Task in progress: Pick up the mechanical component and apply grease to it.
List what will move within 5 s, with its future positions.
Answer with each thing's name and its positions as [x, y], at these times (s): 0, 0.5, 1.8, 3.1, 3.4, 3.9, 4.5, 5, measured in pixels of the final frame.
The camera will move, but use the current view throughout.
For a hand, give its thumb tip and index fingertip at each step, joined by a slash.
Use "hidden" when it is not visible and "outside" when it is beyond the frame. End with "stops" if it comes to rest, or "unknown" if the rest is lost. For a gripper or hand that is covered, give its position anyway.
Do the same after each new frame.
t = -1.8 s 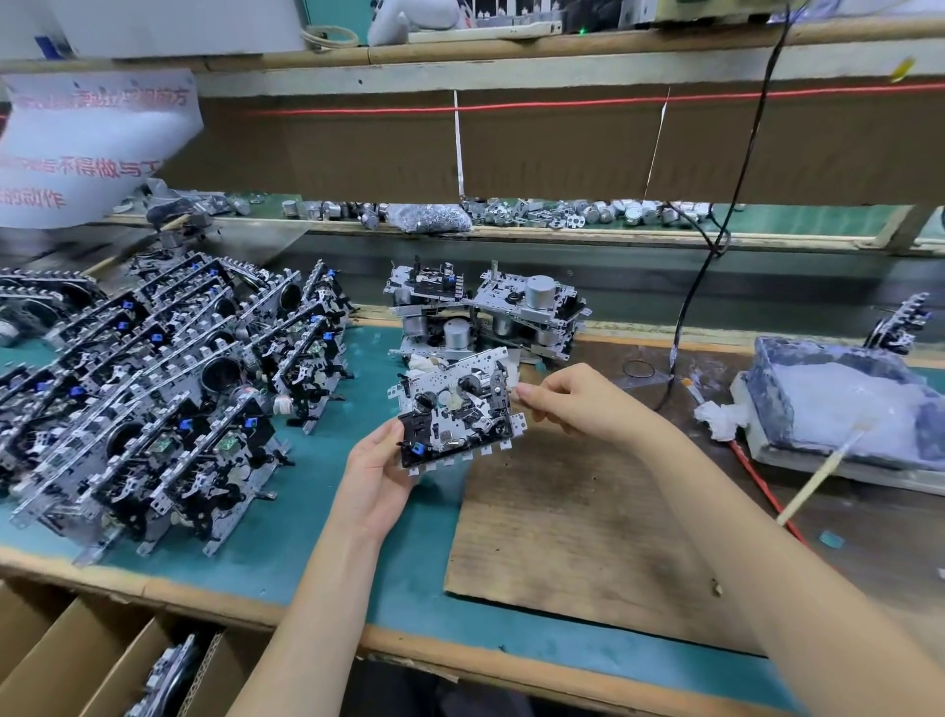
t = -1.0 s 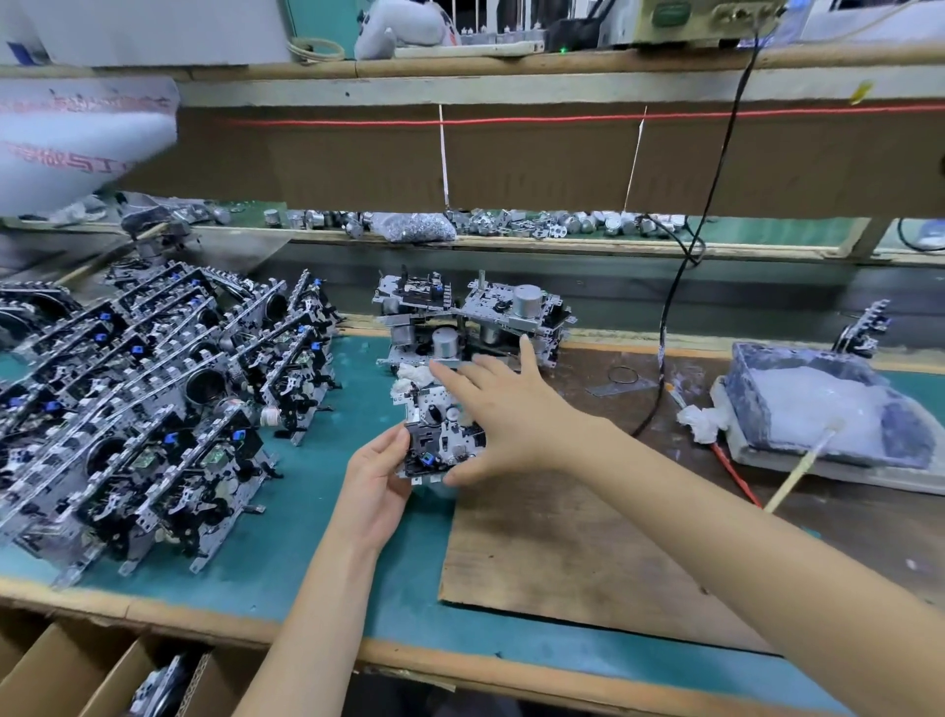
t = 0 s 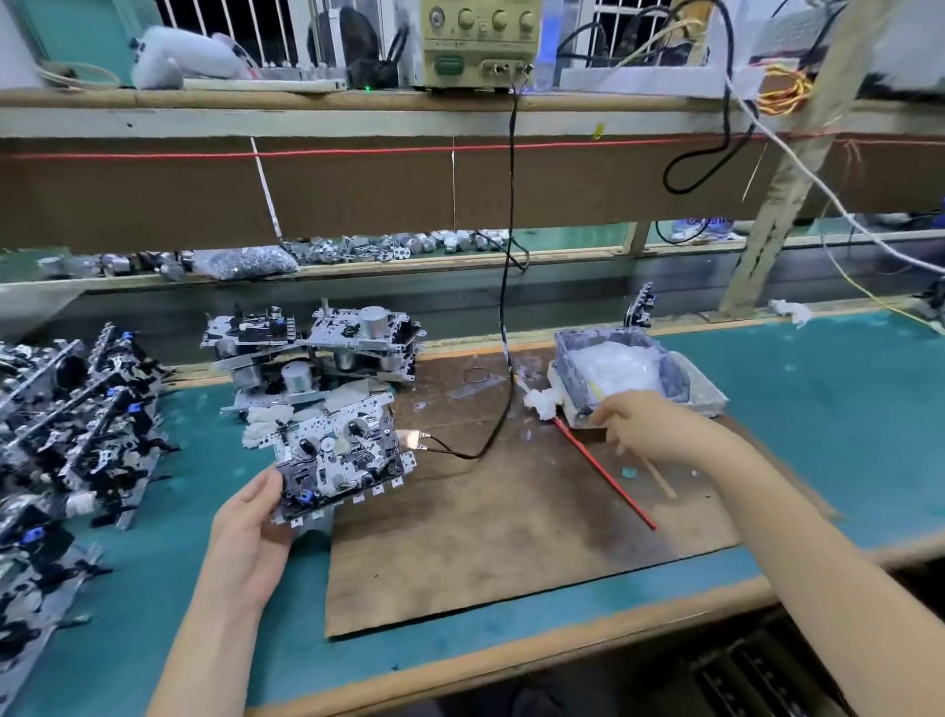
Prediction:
metal cassette mechanism: [340, 458] [343, 459] [345, 460] [326, 466] [318, 459] stops
wooden grease brush: [647, 464] [623, 389] [418, 418] [356, 423] [352, 412] [411, 454] [402, 460] [399, 460]
right hand: [622, 416]/[588, 423] [614, 382]/[588, 379] [392, 426]/[374, 430] [340, 513]/[321, 396] [323, 483]/[308, 383] [371, 455]/[352, 453] [369, 462]/[352, 463] [361, 459]/[347, 460]

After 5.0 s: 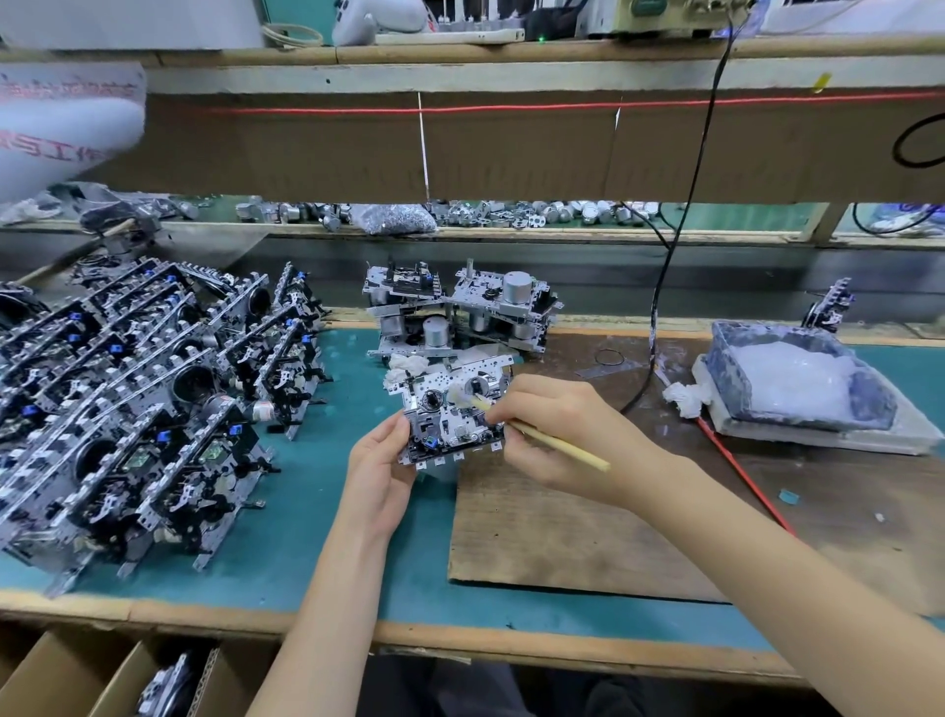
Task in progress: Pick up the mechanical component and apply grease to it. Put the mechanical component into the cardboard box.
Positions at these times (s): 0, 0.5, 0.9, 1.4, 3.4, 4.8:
wooden grease brush: [532, 430] [529, 426] [527, 429] [682, 396] [717, 441] [717, 441]
right hand: [505, 422]/[490, 420] [494, 402]/[487, 409] [489, 409]/[486, 416] [668, 393]/[673, 374] unknown

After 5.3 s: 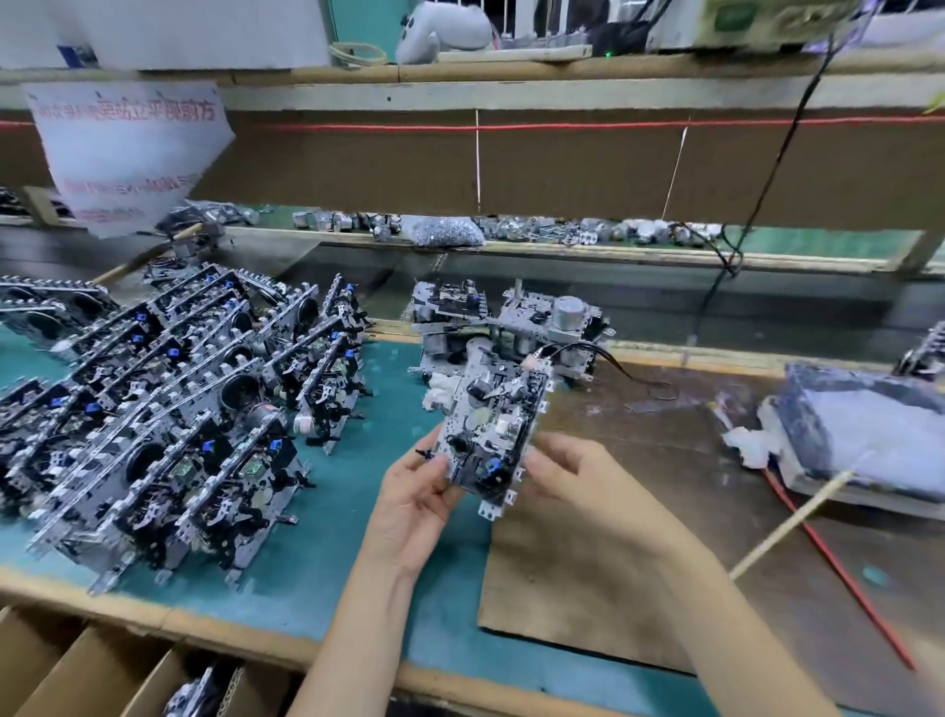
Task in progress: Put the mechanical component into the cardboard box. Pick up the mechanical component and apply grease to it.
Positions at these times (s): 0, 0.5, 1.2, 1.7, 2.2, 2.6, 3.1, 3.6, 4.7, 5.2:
metal cassette mechanism: [490, 424] [502, 438] [473, 423] [195, 510] [61, 716] outside outside [103, 697] stops
metal cassette mechanism: [244, 495] [244, 495] [244, 495] [244, 495] [244, 495] [244, 495] [244, 495] [226, 504] [504, 414] [480, 419]
black power cable with connector: [703, 308] [703, 308] [756, 322] hidden hidden hidden hidden hidden [729, 321] [729, 321]
left hand: [456, 459]/[464, 427] [458, 465]/[470, 434] [418, 453]/[435, 428] [117, 590]/[111, 614] outside outside outside [180, 478]/[174, 462] [480, 439]/[517, 458] [451, 439]/[472, 434]
right hand: [517, 453]/[494, 440] [560, 370]/[508, 393] [537, 407]/[538, 397] [187, 518]/[151, 463] [35, 690]/[42, 670] [56, 679]/[65, 679] [92, 663]/[88, 658] [151, 464]/[143, 471] [531, 385]/[522, 369] [516, 363]/[506, 374]

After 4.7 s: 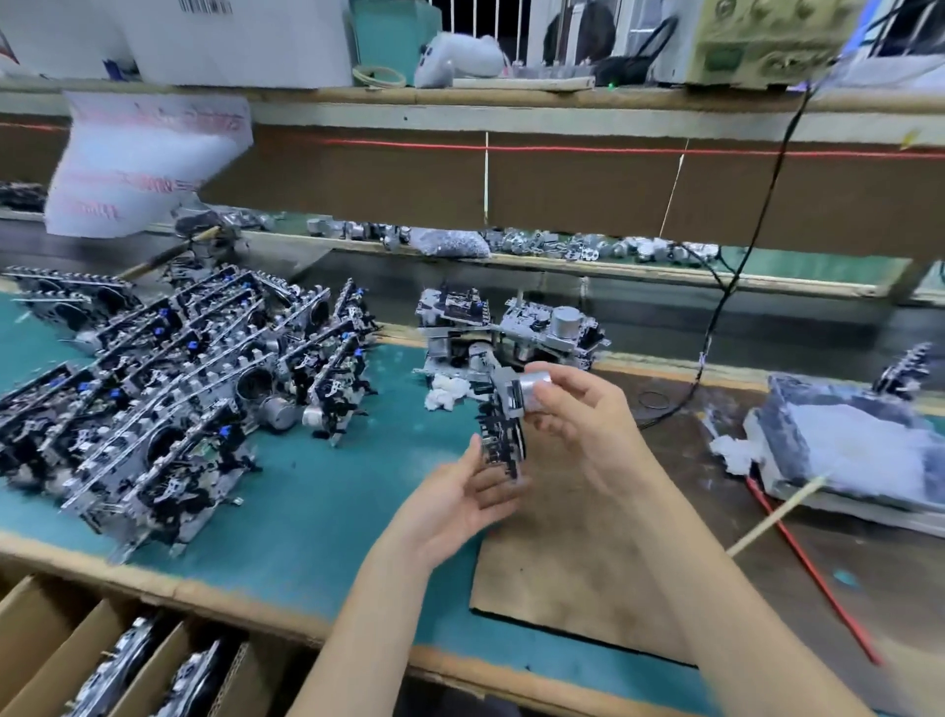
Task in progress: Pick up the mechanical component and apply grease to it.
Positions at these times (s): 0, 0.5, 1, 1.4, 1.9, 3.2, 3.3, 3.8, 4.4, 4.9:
metal cassette mechanism: [502, 414] [479, 417] [458, 424] [465, 428] [472, 433] [480, 435] [480, 436] [477, 434] [481, 435] [471, 440]
black power cable with connector: [710, 328] [710, 328] [697, 339] [691, 346] [693, 354] [708, 356] stops
left hand: [479, 435]/[513, 455] [452, 432]/[471, 429] [414, 440]/[442, 435] [417, 441]/[450, 439] [421, 442]/[453, 439] [423, 440]/[455, 435] [421, 440]/[453, 435] [426, 440]/[456, 436] [430, 443]/[461, 436] [444, 443]/[480, 441]
right hand: [527, 385]/[520, 369] [514, 364]/[505, 374] [526, 423]/[544, 419] [533, 410]/[547, 434] [546, 400]/[574, 433] [541, 415]/[571, 446] [540, 413]/[571, 447] [538, 411]/[565, 448] [544, 411]/[565, 446] [467, 490]/[471, 360]

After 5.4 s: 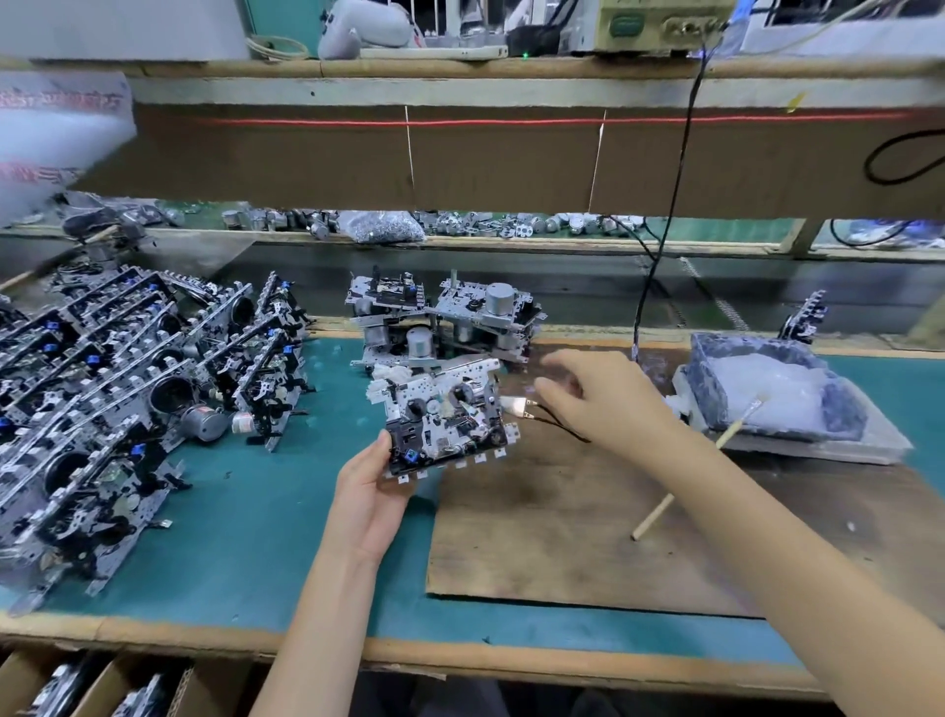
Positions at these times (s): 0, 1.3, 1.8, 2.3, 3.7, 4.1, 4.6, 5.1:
metal cassette mechanism: [447, 418] [480, 425] [479, 425] [480, 424] [459, 425] stops
wooden grease brush: [709, 455] [656, 381] [585, 408] [569, 410] [493, 388] [544, 416] [537, 421] [547, 400]
left hand: [391, 429]/[423, 429] [420, 431]/[448, 436] [420, 431]/[447, 435] [425, 430]/[449, 427] [417, 429]/[445, 423] [411, 430]/[433, 424] stops
right hand: [533, 373]/[532, 350] [617, 376]/[603, 366] [547, 410]/[527, 411] [544, 416]/[518, 418] [465, 459]/[453, 356] [496, 405]/[489, 402] [497, 413]/[491, 418] [521, 392]/[499, 376]

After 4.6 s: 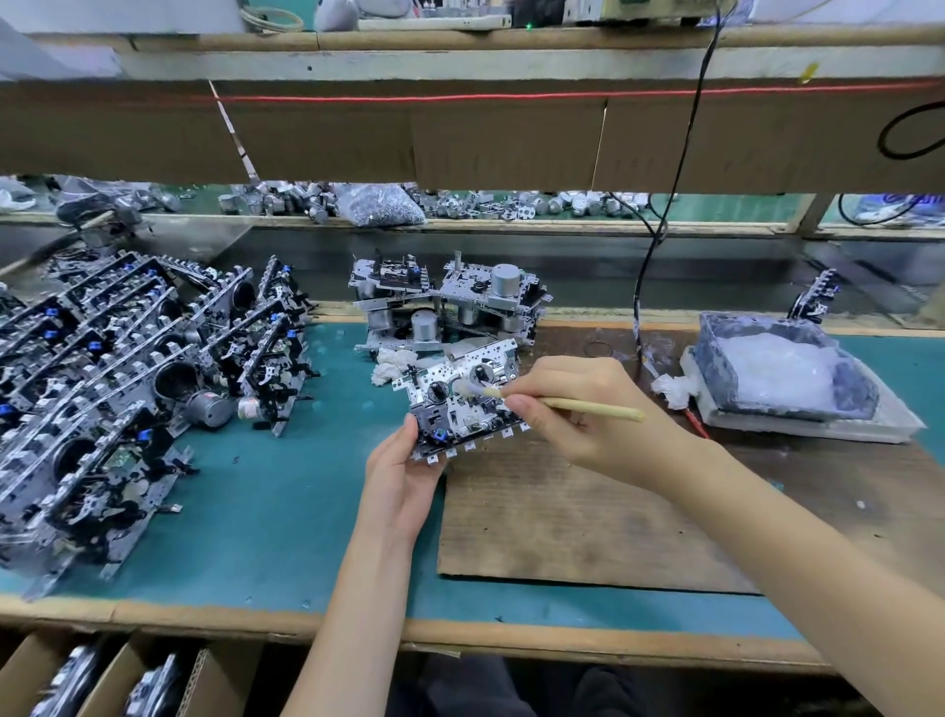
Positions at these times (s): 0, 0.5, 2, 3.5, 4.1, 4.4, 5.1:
wooden grease brush: [549, 401] [558, 380] [563, 410] [594, 397] [596, 379] [592, 378] [586, 392]
right hand: [508, 393]/[501, 399] [532, 373]/[509, 356] [519, 397]/[503, 388] [542, 376]/[586, 418] [540, 369]/[583, 400] [540, 371]/[573, 403] [537, 372]/[516, 349]

